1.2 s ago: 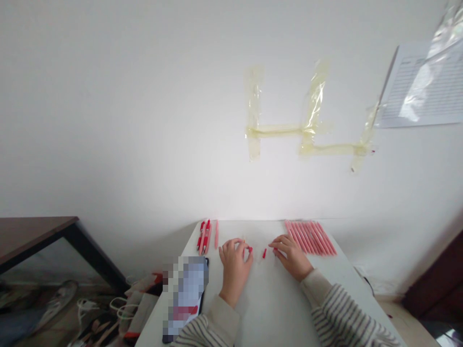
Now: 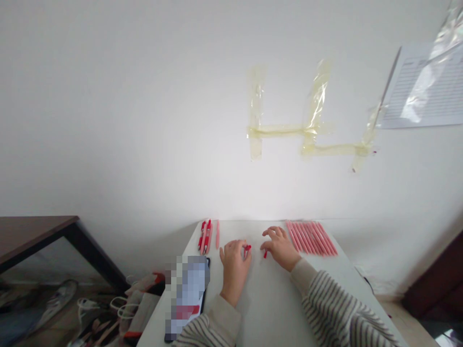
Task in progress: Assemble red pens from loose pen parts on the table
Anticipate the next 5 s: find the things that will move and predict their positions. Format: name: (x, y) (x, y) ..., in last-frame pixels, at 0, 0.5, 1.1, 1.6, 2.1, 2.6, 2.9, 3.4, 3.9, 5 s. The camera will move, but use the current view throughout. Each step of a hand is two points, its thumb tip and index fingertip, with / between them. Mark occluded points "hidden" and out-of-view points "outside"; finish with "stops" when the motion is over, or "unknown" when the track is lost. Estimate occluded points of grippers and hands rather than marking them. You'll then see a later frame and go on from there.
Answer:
red pen grip section: (247, 248) (247, 246) (251, 247) (254, 251) (255, 252) (256, 253) (255, 255) (252, 249) (254, 251) (256, 252)
left hand: (246, 251)/(248, 247) (245, 251)/(248, 245) (250, 252)/(253, 247) (253, 254)/(257, 249) (253, 255)/(257, 250) (255, 256)/(258, 252) (256, 257)/(260, 252) (250, 253)/(253, 247) (251, 256)/(253, 253) (253, 256)/(255, 252)
right hand: (266, 248)/(261, 250) (266, 245)/(262, 247) (275, 246)/(270, 247) (274, 246)/(271, 247) (274, 247)/(270, 247) (273, 249)/(268, 248) (272, 249)/(267, 248) (276, 247)/(270, 247) (276, 246)/(269, 244) (275, 248)/(267, 246)

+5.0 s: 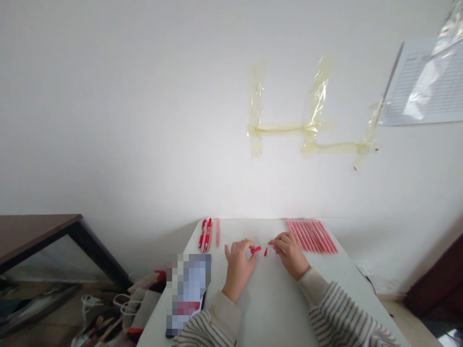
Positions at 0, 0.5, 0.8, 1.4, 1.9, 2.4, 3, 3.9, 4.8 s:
left hand: (253, 254)/(256, 250) (256, 254)/(259, 250) (256, 254)/(259, 249) (259, 254)/(261, 250) (259, 256)/(261, 250) (256, 256)/(258, 249) (259, 256)/(259, 252) (258, 252)/(259, 248) (246, 245)/(247, 242)
right hand: (275, 246)/(267, 244) (273, 247)/(266, 245) (271, 248)/(265, 246) (268, 251)/(267, 250) (267, 253)/(265, 251) (269, 250)/(267, 250) (268, 252)/(263, 249) (267, 252)/(265, 250) (273, 246)/(268, 243)

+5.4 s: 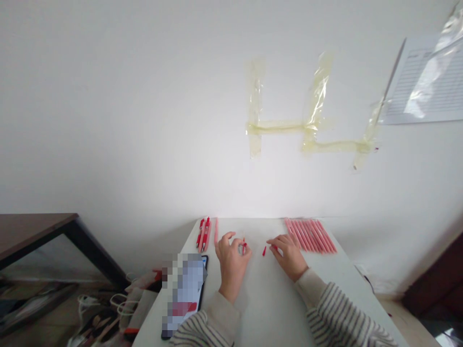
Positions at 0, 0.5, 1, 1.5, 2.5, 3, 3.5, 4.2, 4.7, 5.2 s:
red pen grip section: (244, 245) (246, 243) (251, 245) (252, 251) (241, 244) (232, 245) stops
left hand: (243, 247)/(244, 245) (245, 246)/(246, 242) (248, 248)/(250, 243) (250, 253)/(252, 250) (240, 249)/(241, 248) (230, 248)/(229, 249) (230, 250)/(230, 250) (238, 249)/(235, 238) (246, 254)/(243, 250) (243, 254)/(243, 253)

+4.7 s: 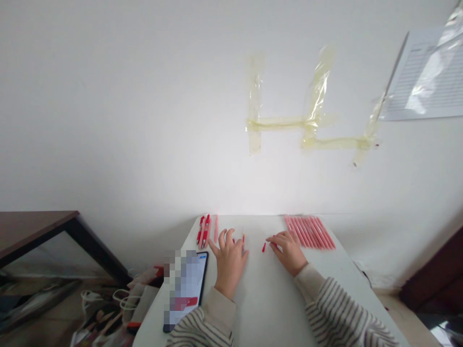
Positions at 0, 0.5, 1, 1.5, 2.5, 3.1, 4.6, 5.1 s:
thin red ink refill: (243, 242) (247, 245) (255, 242) (259, 244) (266, 239) (261, 243) (259, 245) (259, 247)
left hand: (246, 251)/(244, 246) (243, 251)/(243, 249) (245, 246)/(247, 247) (243, 247)/(246, 243) (236, 248)/(241, 248) (245, 248)/(247, 247) (249, 248)/(253, 248) (249, 247)/(253, 247)

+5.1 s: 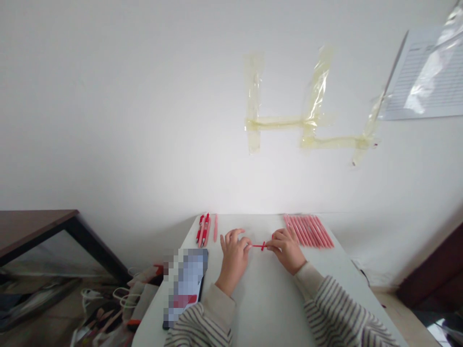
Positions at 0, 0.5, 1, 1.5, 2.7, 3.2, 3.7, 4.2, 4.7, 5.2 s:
red pen grip section: hidden hidden hidden hidden (235, 243) (237, 248) (238, 248) (239, 246) (243, 248) (245, 249)
left hand: (248, 246)/(252, 246) (250, 247)/(253, 246) (253, 248)/(255, 247) (250, 249)/(249, 236) (233, 246)/(237, 242) (233, 250)/(236, 248) (232, 249)/(239, 246) (234, 248)/(240, 244) (239, 250)/(245, 246) (242, 251)/(247, 248)

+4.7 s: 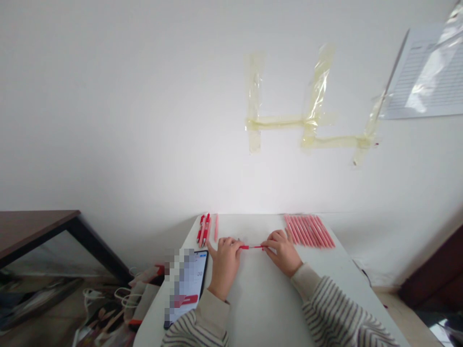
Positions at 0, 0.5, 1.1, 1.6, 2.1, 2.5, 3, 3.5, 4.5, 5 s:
red pen grip section: (244, 248) (246, 249) (250, 251) (246, 250) (247, 250) (242, 248) (234, 249) (235, 250) (232, 247) (230, 245)
thin red ink refill: (258, 247) (256, 249) (255, 251) (253, 250) (253, 251) (246, 248) (237, 249) (238, 249) (235, 246) (232, 243)
left hand: (239, 250)/(245, 246) (242, 251)/(247, 248) (245, 253)/(251, 249) (243, 253)/(248, 249) (244, 253)/(249, 249) (236, 251)/(243, 246) (226, 251)/(234, 246) (231, 253)/(235, 246) (232, 249)/(233, 247) (228, 248)/(229, 245)
right hand: (265, 247)/(261, 247) (264, 248)/(259, 249) (261, 251)/(258, 250) (264, 251)/(262, 248) (262, 249)/(261, 250) (265, 245)/(262, 244) (273, 239)/(268, 239) stops

